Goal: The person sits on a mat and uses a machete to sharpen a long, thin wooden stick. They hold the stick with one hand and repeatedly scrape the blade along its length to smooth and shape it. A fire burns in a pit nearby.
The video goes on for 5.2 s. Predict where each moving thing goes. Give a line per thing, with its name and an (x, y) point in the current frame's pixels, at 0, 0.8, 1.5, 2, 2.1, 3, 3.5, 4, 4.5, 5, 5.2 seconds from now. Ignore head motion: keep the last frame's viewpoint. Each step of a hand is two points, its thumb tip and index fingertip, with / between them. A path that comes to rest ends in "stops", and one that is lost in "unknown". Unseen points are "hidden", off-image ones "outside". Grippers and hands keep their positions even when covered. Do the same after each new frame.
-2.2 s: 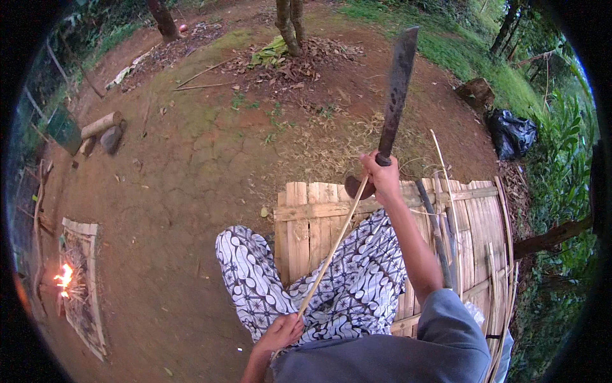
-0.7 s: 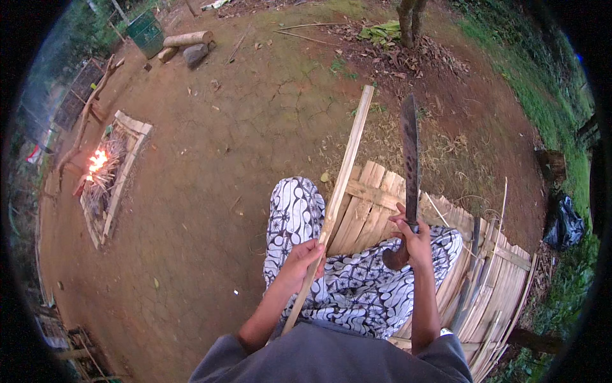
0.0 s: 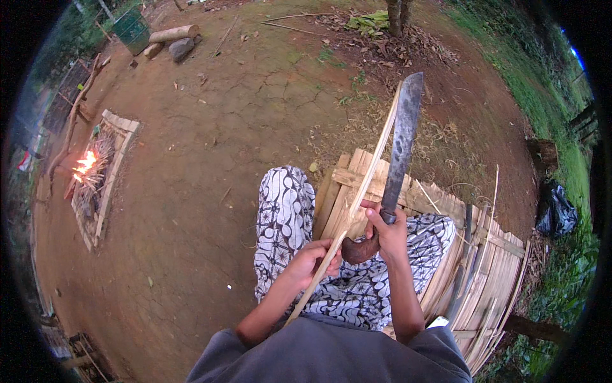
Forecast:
machete with curved wooden handle: (397, 172) (405, 178) (442, 182) (439, 195) (439, 196) (438, 201) (441, 202) (442, 205) (439, 208) stops
long flat bamboo stick: (358, 201) (370, 204) (394, 208) (397, 218) (396, 218) (397, 221) (398, 222) (401, 222) (401, 224) stops
left hand: (328, 252)/(337, 251) (339, 271)/(338, 268) (332, 272)/(331, 269) (271, 241)/(269, 233) (269, 240)/(267, 231) (266, 241)/(265, 227) (268, 244)/(267, 226) (266, 249)/(266, 226) (266, 250)/(266, 223) stops
right hand: (368, 209)/(376, 216) (368, 209)/(383, 212) (409, 193)/(419, 201) (406, 202)/(414, 213) (406, 203)/(414, 215) (407, 206)/(415, 219) (408, 208)/(414, 218) (410, 208)/(417, 222) (409, 210)/(416, 221) stops

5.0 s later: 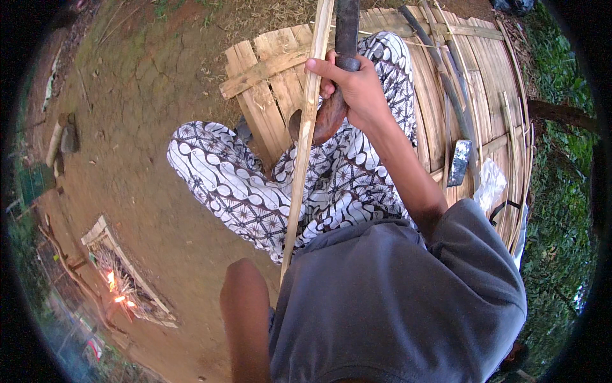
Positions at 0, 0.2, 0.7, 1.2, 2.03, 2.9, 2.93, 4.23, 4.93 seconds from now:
machete with curved wooden handle: (346, 34) (346, 33) (358, 31) (317, 54) (248, 175) (242, 40) (241, 48) (255, 178) (254, 153)
long flat bamboo stick: (312, 91) (312, 90) (321, 90) (243, 114) (238, 84) (251, 102) (251, 100) (262, 109) (254, 126)
left hand: (165, 276)/(148, 246) (164, 277)/(147, 247) (284, 199)/(292, 202) (252, 176)/(269, 182) (256, 187)/(270, 202) (268, 196)/(283, 209) (268, 194)/(284, 208) (271, 191)/(284, 199) (273, 196)/(277, 206)
right hand: (308, 64)/(333, 72) (308, 66)/(329, 72) (320, 58)/(339, 62) (322, 105)/(335, 108) (291, 175)/(309, 151) (298, 83)/(321, 73) (298, 85)/(321, 75) (298, 166)/(310, 139) (294, 144)/(310, 111)

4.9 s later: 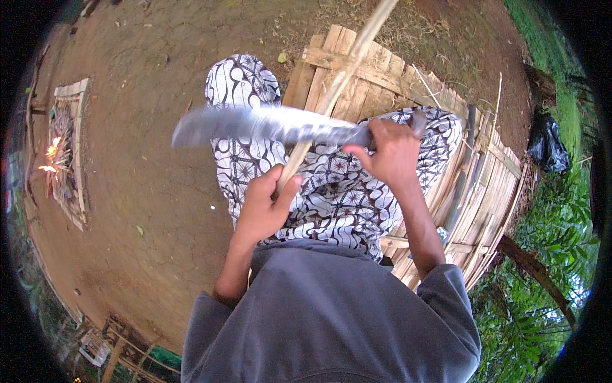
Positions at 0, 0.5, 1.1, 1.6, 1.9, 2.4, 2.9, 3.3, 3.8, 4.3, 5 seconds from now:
machete with curved wooden handle: (301, 126) (315, 107) (289, 118) (378, 61) (280, 189) (271, 179) (289, 119) (386, 37) (333, 90) (272, 160) (267, 160)
long flat bamboo stick: (327, 105) (316, 92) (302, 104) (307, 126) (331, 120) (333, 103) (336, 96) (321, 117) (299, 111) (311, 106) (314, 116)
left hand: (298, 177)/(291, 188) (284, 157)/(288, 182) (279, 157)/(283, 186) (271, 192)/(275, 222) (286, 191)/(281, 194) (289, 171)/(281, 173) (292, 174)/(285, 182) (276, 195)/(276, 181) (265, 187)/(264, 178) (273, 183)/(274, 175) (274, 178)/(273, 166)
right hand: (344, 147)/(374, 131) (357, 153)/(376, 146) (334, 162)/(357, 148) (397, 102)/(397, 112) (323, 187)/(345, 164) (319, 184)/(348, 166) (340, 153)/(364, 149) (401, 89)/(400, 106) (357, 117)/(368, 119) (313, 166)/(336, 150) (302, 175)/(322, 167)

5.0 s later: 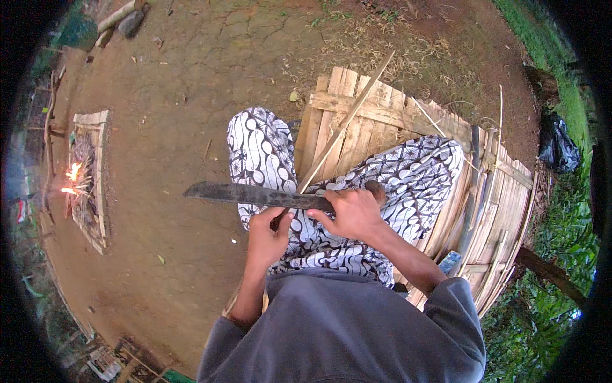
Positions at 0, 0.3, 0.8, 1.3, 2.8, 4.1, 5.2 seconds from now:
machete with curved wooden handle: (282, 199) (312, 110) (280, 171) (298, 154) (278, 196) (349, 85) (317, 121)
long flat bamboo stick: (321, 158) (307, 154) (300, 137) (311, 142) (316, 138) (298, 146) (330, 161)
left hand: (288, 215)/(287, 205) (282, 215)/(280, 202) (278, 204)/(276, 188) (286, 206)/(285, 191) (285, 213)/(289, 213) (276, 222)/(275, 234) (292, 232)/(287, 245)
right hand: (313, 212)/(331, 203) (342, 153)/(356, 161) (319, 187)/(338, 176) (339, 180)/(360, 180) (319, 201)/(341, 184) (372, 117)/(380, 133) (351, 150)/(366, 145)

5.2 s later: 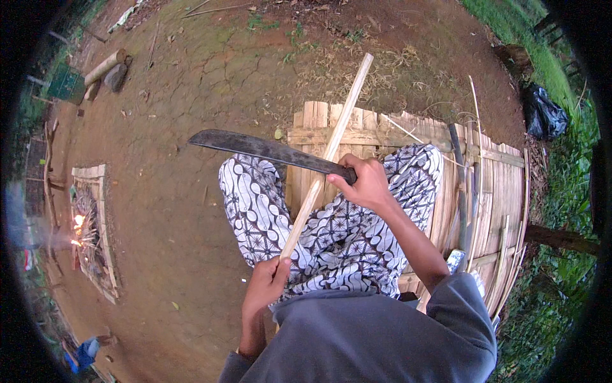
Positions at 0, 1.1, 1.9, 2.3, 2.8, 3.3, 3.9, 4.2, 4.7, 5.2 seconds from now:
machete with curved wooden handle: (295, 157) (294, 216) (273, 197) (278, 191) (333, 116) (313, 126) (280, 229) (298, 156) (283, 162) (292, 153)
long flat bamboo stick: (314, 191) (308, 188) (274, 182) (275, 199) (326, 212) (278, 184) (302, 183) (287, 194) (272, 202) (289, 206)
left hand: (289, 260)/(287, 273) (292, 233)/(297, 245) (265, 237)/(282, 251) (268, 239)/(285, 254) (300, 265)/(308, 279) (274, 232)/(290, 247) (293, 233)/(304, 248) (285, 247)/(290, 265) (275, 246)/(283, 266) (283, 252)/(290, 270)
right hand: (330, 178)/(343, 171) (333, 212)/(354, 193) (312, 213)/(333, 202) (316, 206)/(338, 197) (353, 142)/(359, 154) (343, 155)/(352, 166) (318, 231)/(338, 216) (331, 183)/(341, 186) (320, 185)/(334, 187) (325, 173)/(338, 175)

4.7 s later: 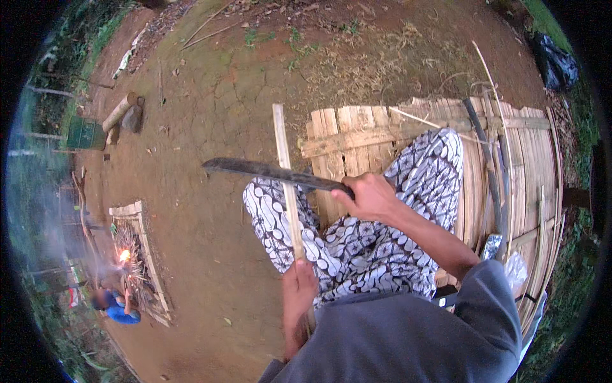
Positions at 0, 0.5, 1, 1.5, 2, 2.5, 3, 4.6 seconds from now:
machete with curved wooden handle: (296, 178) (305, 167) (344, 86) (307, 163) (294, 230) (319, 141) (280, 231) (386, 55)
long flat bamboo stick: (294, 218) (312, 218) (303, 217) (310, 208) (314, 210) (294, 219) (309, 205) (335, 212)
left hand: (301, 260)/(311, 277) (311, 263)/(320, 279) (308, 275)/(313, 290) (309, 229)/(318, 244) (312, 241)/(320, 259) (298, 259)/(307, 277) (306, 248)/(315, 266) (315, 274)/(328, 288)
right hand: (335, 195)/(352, 193) (339, 182)/(355, 180) (363, 117)/(374, 138) (340, 176)/(350, 176) (326, 235)/(343, 221) (345, 161)/(358, 165) (318, 236)/(335, 217) (396, 62)/(408, 91)

